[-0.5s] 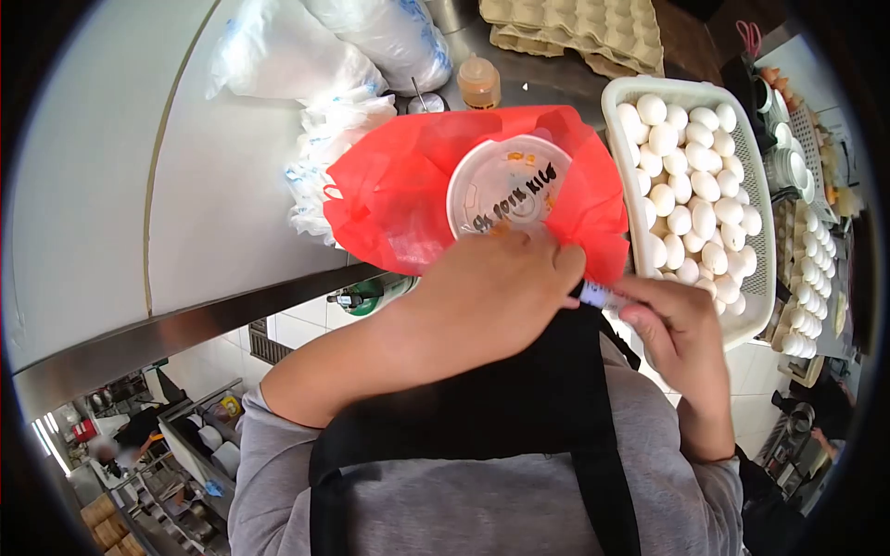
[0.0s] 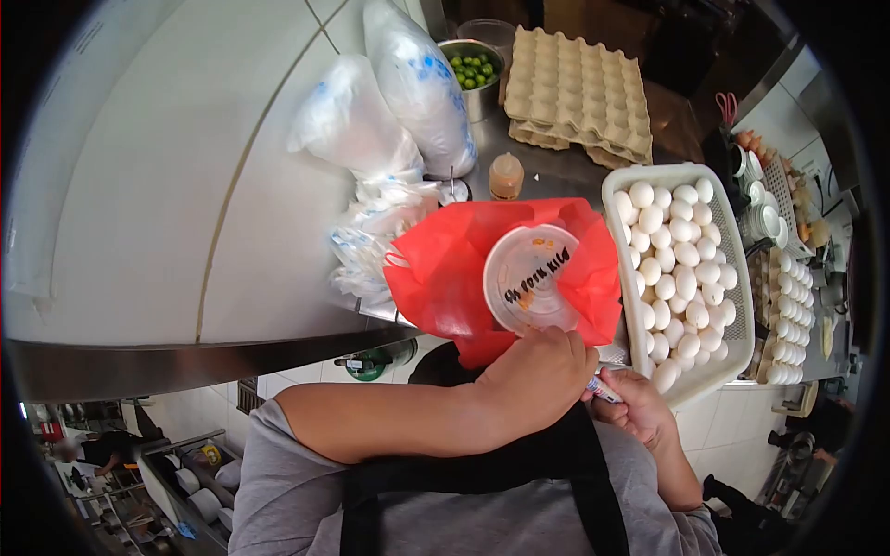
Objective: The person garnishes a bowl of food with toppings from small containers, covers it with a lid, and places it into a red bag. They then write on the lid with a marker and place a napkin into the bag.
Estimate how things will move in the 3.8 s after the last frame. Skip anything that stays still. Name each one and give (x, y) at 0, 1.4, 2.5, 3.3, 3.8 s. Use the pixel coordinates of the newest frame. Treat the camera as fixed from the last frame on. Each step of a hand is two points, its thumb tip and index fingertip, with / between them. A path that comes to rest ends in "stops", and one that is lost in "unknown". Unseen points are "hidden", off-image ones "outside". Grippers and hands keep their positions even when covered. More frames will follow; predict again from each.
red bag: (452, 275) (485, 305) (473, 318) (482, 317) (469, 329)
round food container with labeled lid: (534, 278) (555, 290) (527, 311) (513, 330) (508, 329)
marker pen: (601, 388) (591, 226) stops
left hand: (567, 372)/(558, 360) (456, 343)/(487, 313) (400, 330)/(409, 306) (392, 317)/(410, 302) (401, 333)/(417, 308)
right hand: (608, 365)/(583, 393) (690, 293)/(705, 294) (457, 230)/(446, 223) (432, 226)/(426, 223) (442, 224)/(439, 217)

